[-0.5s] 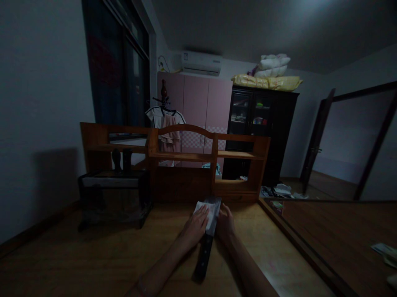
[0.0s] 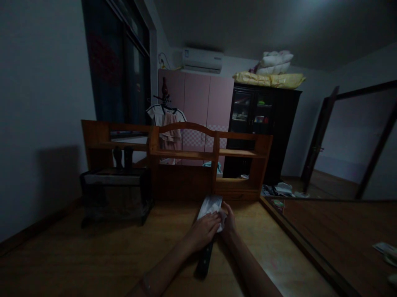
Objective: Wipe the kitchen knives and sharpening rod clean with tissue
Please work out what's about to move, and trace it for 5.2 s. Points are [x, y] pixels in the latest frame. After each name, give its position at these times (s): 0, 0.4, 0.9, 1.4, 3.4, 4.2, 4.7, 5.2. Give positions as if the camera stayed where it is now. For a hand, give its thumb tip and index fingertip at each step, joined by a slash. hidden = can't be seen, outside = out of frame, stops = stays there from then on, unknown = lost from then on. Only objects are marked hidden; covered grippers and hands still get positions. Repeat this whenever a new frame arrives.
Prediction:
white tissue: [217, 217] [204, 210] [215, 211] [199, 206] [206, 203] [205, 203] [213, 211] [212, 211]
left hand: [219, 225]/[225, 218] [209, 218]/[210, 208] [218, 224]/[223, 212] [203, 214]/[204, 203] [207, 213]/[212, 202] [206, 213]/[211, 203] [214, 220]/[222, 213] [213, 220]/[221, 213]

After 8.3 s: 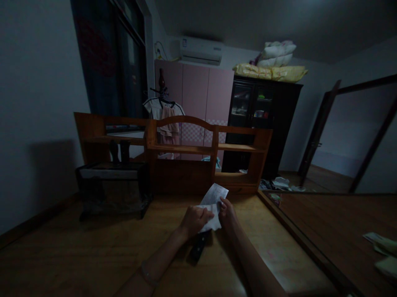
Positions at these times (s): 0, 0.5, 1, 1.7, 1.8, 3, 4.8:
cleaver with black handle: hidden hidden [209, 220] [209, 221] [209, 221] [207, 220] [198, 228]
white tissue: [211, 217] [210, 216] [211, 214] [211, 213] [211, 213] [215, 208] [201, 200]
left hand: [209, 210]/[214, 217] [209, 210]/[210, 219] [210, 208]/[211, 215] [212, 210]/[213, 215] [211, 210]/[213, 215] [214, 216]/[220, 205] [203, 206]/[206, 197]

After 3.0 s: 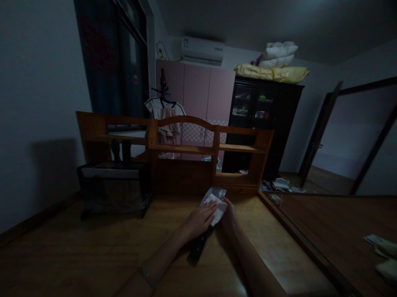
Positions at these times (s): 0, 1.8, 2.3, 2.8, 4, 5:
cleaver with black handle: [207, 220] [198, 228] [197, 229] hidden [198, 225] [209, 217]
white tissue: [216, 208] [202, 200] [199, 198] [211, 206] [209, 203] [211, 202]
left hand: [214, 216]/[220, 206] [203, 206]/[206, 197] [201, 203]/[202, 194] [210, 211]/[215, 202] stops
right hand: [222, 198]/[218, 199] [206, 208]/[205, 206] [206, 209]/[204, 206] unknown

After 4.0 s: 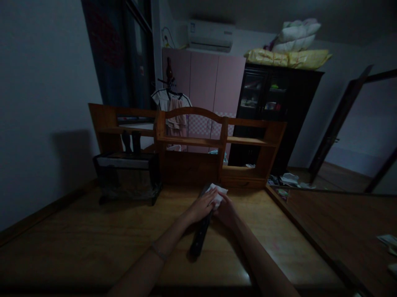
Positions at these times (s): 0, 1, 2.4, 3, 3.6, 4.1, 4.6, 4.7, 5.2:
cleaver with black handle: [205, 214] [216, 208] [214, 207] [211, 214] [212, 220] [215, 217] [219, 216] [220, 214] [220, 206]
white tissue: [216, 195] [218, 193] [218, 197] [206, 189] [209, 191] [208, 192] [218, 198] [221, 200] [215, 190]
left hand: [216, 202]/[220, 192] [216, 202]/[220, 192] [218, 205]/[225, 197] [204, 194]/[209, 186] [210, 196]/[212, 187] [207, 195]/[208, 186] [217, 206]/[222, 197] [220, 208]/[225, 199] [219, 202]/[222, 189]
right hand: [218, 194]/[213, 192] [227, 191]/[221, 188] [228, 191]/[222, 189] [220, 191]/[212, 194] [215, 193]/[209, 195] [219, 191]/[213, 194] [226, 191]/[221, 191] [230, 190]/[224, 190] [235, 189]/[226, 185]

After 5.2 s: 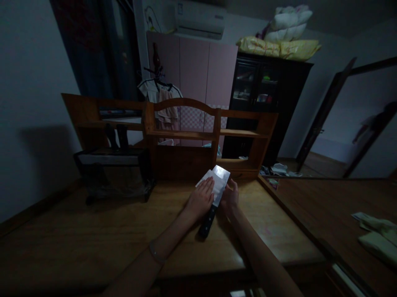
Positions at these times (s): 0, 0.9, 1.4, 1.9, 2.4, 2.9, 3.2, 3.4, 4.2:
cleaver with black handle: [215, 198] [209, 206] [213, 200] [209, 205] [213, 198] [213, 196] [215, 195] [216, 195] [208, 209]
white tissue: [210, 182] [206, 184] [216, 187] [208, 184] [219, 191] [220, 194] [219, 196] [215, 189] [204, 184]
left hand: [214, 194]/[216, 182] [207, 191]/[208, 180] [214, 197]/[218, 187] [209, 192]/[210, 181] [217, 202]/[224, 196] [220, 201]/[226, 196] [217, 199]/[221, 195] [213, 193]/[216, 189] [204, 189]/[208, 182]
right hand: [229, 180]/[220, 177] [219, 182]/[212, 183] [225, 181]/[219, 180] [218, 183]/[212, 183] [229, 181]/[224, 182] [229, 181]/[222, 182] [232, 182]/[226, 181] [232, 181]/[226, 180] [215, 185]/[207, 186]

